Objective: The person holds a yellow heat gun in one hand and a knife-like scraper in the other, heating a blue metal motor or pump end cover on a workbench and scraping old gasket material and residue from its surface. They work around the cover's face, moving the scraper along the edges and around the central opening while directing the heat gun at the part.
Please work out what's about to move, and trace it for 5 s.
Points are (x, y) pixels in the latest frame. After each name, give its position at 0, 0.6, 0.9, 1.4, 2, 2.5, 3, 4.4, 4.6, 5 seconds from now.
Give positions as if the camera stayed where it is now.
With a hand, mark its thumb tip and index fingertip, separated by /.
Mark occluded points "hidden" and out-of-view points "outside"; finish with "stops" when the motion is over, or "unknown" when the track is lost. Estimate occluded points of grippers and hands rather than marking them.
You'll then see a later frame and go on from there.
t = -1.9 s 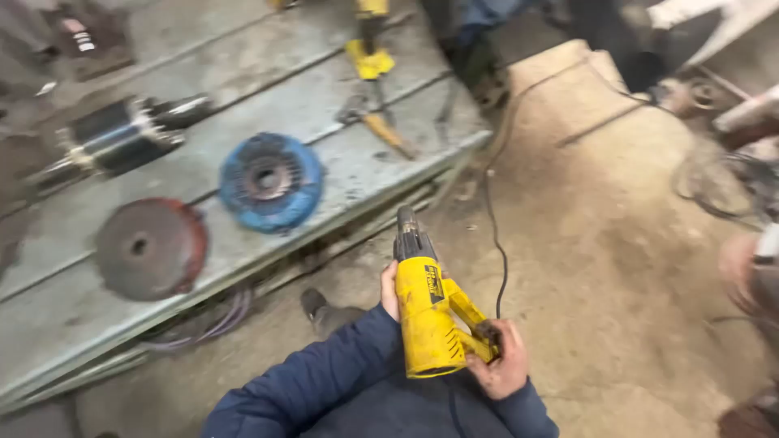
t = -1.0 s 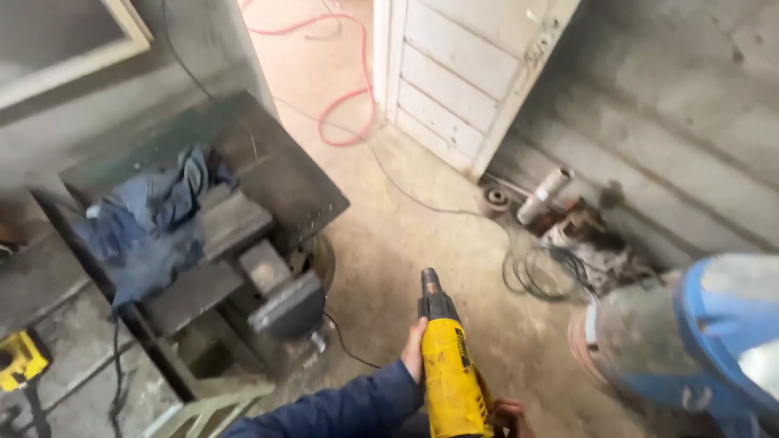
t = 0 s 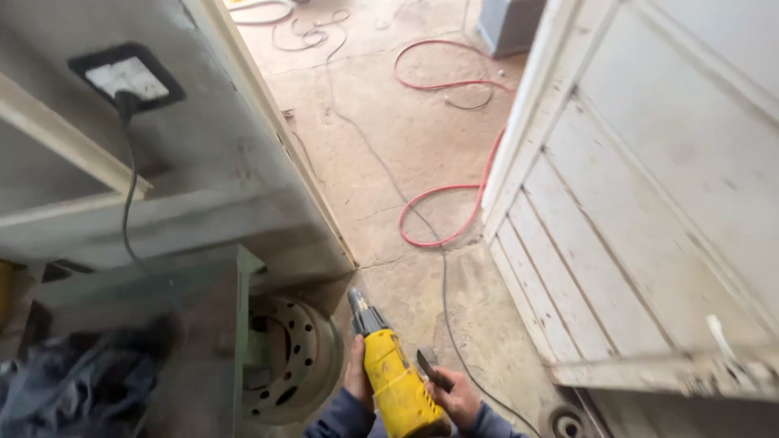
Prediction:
yellow heat gun: (392, 375) (357, 149) (354, 97) (308, 128) (288, 148) (326, 180) (399, 188) outside outside outside
knife with dark handle: (431, 371) (381, 132) (408, 73) (422, 73) (430, 64) (407, 104) (380, 152) outside outside outside
left hand: (357, 344)/(388, 344) (337, 138)/(359, 141) (341, 90)/(351, 96) (317, 122)/(305, 132) (318, 128)/(306, 135) (321, 180)/(315, 194) (400, 210)/(389, 210) outside unknown
right hand: (429, 391)/(428, 393) (391, 161)/(392, 166) (409, 93)/(413, 98) (429, 91)/(438, 96) (437, 76)/(445, 78) (402, 95)/(410, 94) (388, 153)/(386, 156) outside outside outside

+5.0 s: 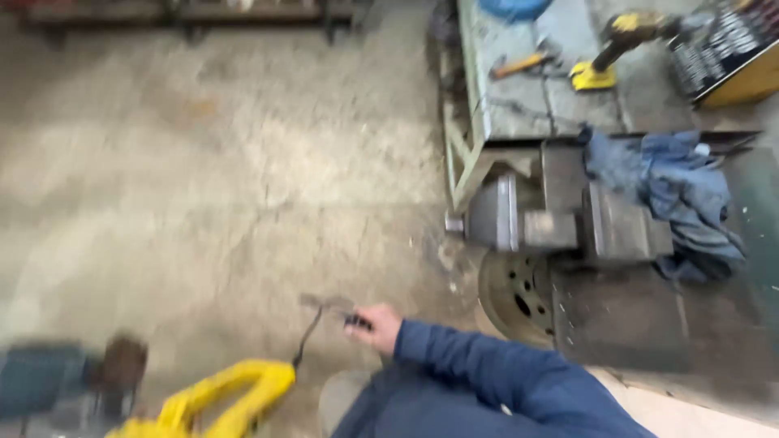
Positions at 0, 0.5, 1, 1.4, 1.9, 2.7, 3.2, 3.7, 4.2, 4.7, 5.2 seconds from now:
yellow heat gun: (304, 361) (169, 246) (237, 59) outside outside outside outside outside outside stops
knife with dark handle: (341, 314) (274, 179) (525, 75) (530, 30) outside outside outside (490, 13) outside outside outside
right hand: (349, 326)/(349, 319) (293, 208)/(300, 200) (514, 88)/(525, 93) (525, 50)/(537, 51) outside outside outside (472, 55)/(480, 58) outside outside outside

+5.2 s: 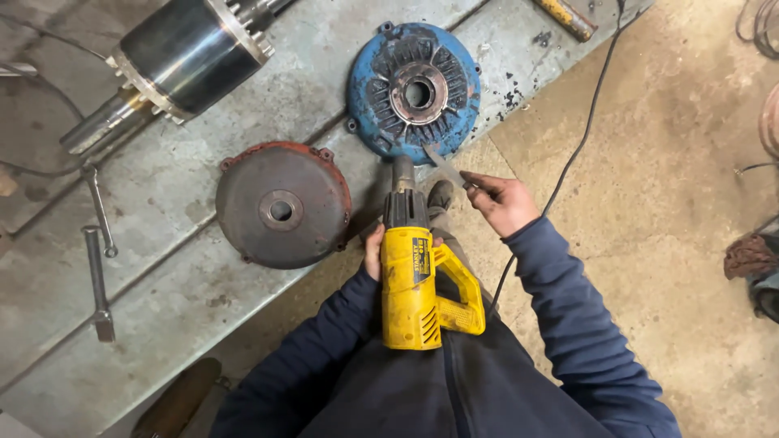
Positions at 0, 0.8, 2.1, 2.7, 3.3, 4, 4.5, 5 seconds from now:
knife with dark handle: (452, 173) (447, 169) (444, 169) (463, 160) (456, 147) (456, 167) (452, 170) (443, 166)
right hand: (470, 192)/(463, 174) (460, 192)/(452, 174) (458, 190)/(451, 169) (479, 186)/(474, 170) (475, 163)/(458, 147) (464, 182)/(460, 170) (465, 185)/(460, 172) (456, 186)/(448, 173)

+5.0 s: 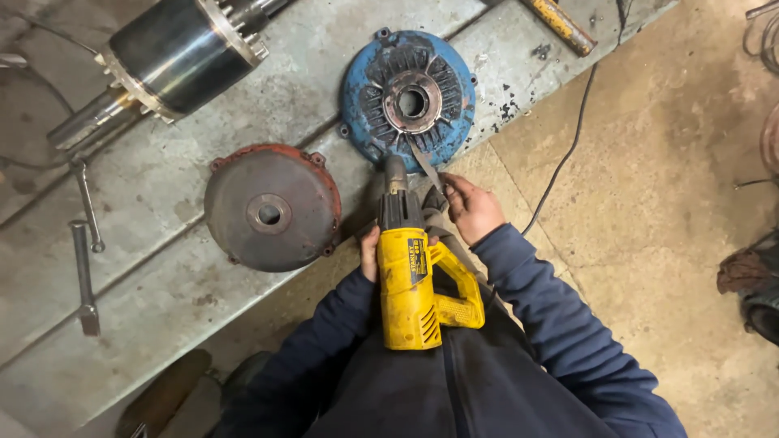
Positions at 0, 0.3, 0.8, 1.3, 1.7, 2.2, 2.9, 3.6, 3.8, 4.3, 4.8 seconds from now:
yellow heat gun: (408, 271) (407, 269) (406, 272) (404, 274) (404, 272) (399, 272) (402, 272) (385, 277) (388, 277) (389, 283) (389, 286)
knife with dark handle: (431, 172) (438, 164) (445, 173) (435, 169) (434, 168) (481, 158) (489, 185) (415, 179) stops
left hand: (373, 225)/(424, 230) (371, 224)/(424, 230) (368, 226)/(420, 228) (367, 224)/(421, 231) (368, 226)/(420, 231) (364, 224)/(415, 227) (365, 225)/(420, 231) (358, 220)/(411, 235) (362, 218)/(414, 234) (366, 218)/(412, 238) (369, 219)/(414, 239)
right hand: (449, 190)/(442, 177) (457, 181)/(451, 168) (463, 189)/(457, 175) (451, 186)/(448, 171) (449, 188)/(447, 173) (488, 184)/(488, 172) (488, 208)/(491, 191) (429, 205)/(422, 184) (429, 209)/(421, 184) (436, 208)/(425, 185) (437, 207)/(424, 183)

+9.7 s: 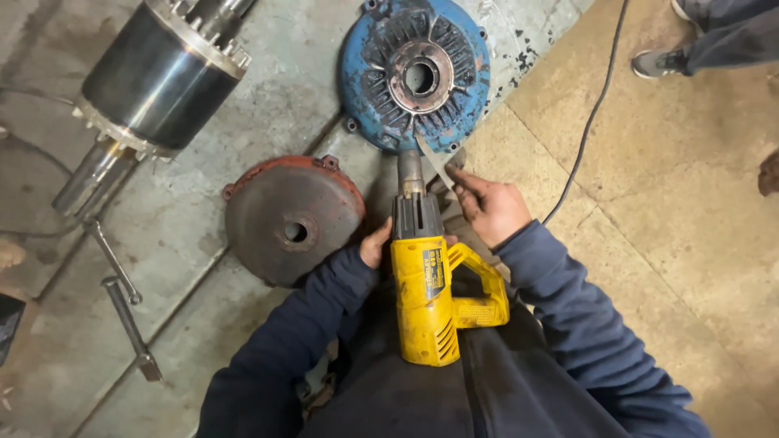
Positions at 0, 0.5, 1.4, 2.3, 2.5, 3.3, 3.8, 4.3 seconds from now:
yellow heat gun: (424, 281) (426, 281) (424, 282) (399, 268) (398, 268) (388, 279) (402, 276) (401, 282)
knife with dark handle: (439, 168) (445, 157) (458, 152) (437, 161) (436, 160) (448, 164) (439, 161) (443, 167)
left hand: (383, 214)/(442, 222) (393, 216)/(425, 220) (381, 223)/(440, 227) (375, 201)/(429, 218) (370, 198)/(427, 222) (364, 203)/(416, 230) (376, 205)/(432, 230) (377, 204)/(431, 232)
right hand: (461, 193)/(449, 166) (460, 186)/(452, 161) (476, 185)/(468, 163) (458, 188)/(446, 167) (454, 193)/(446, 168) (466, 190)/(456, 171) stops

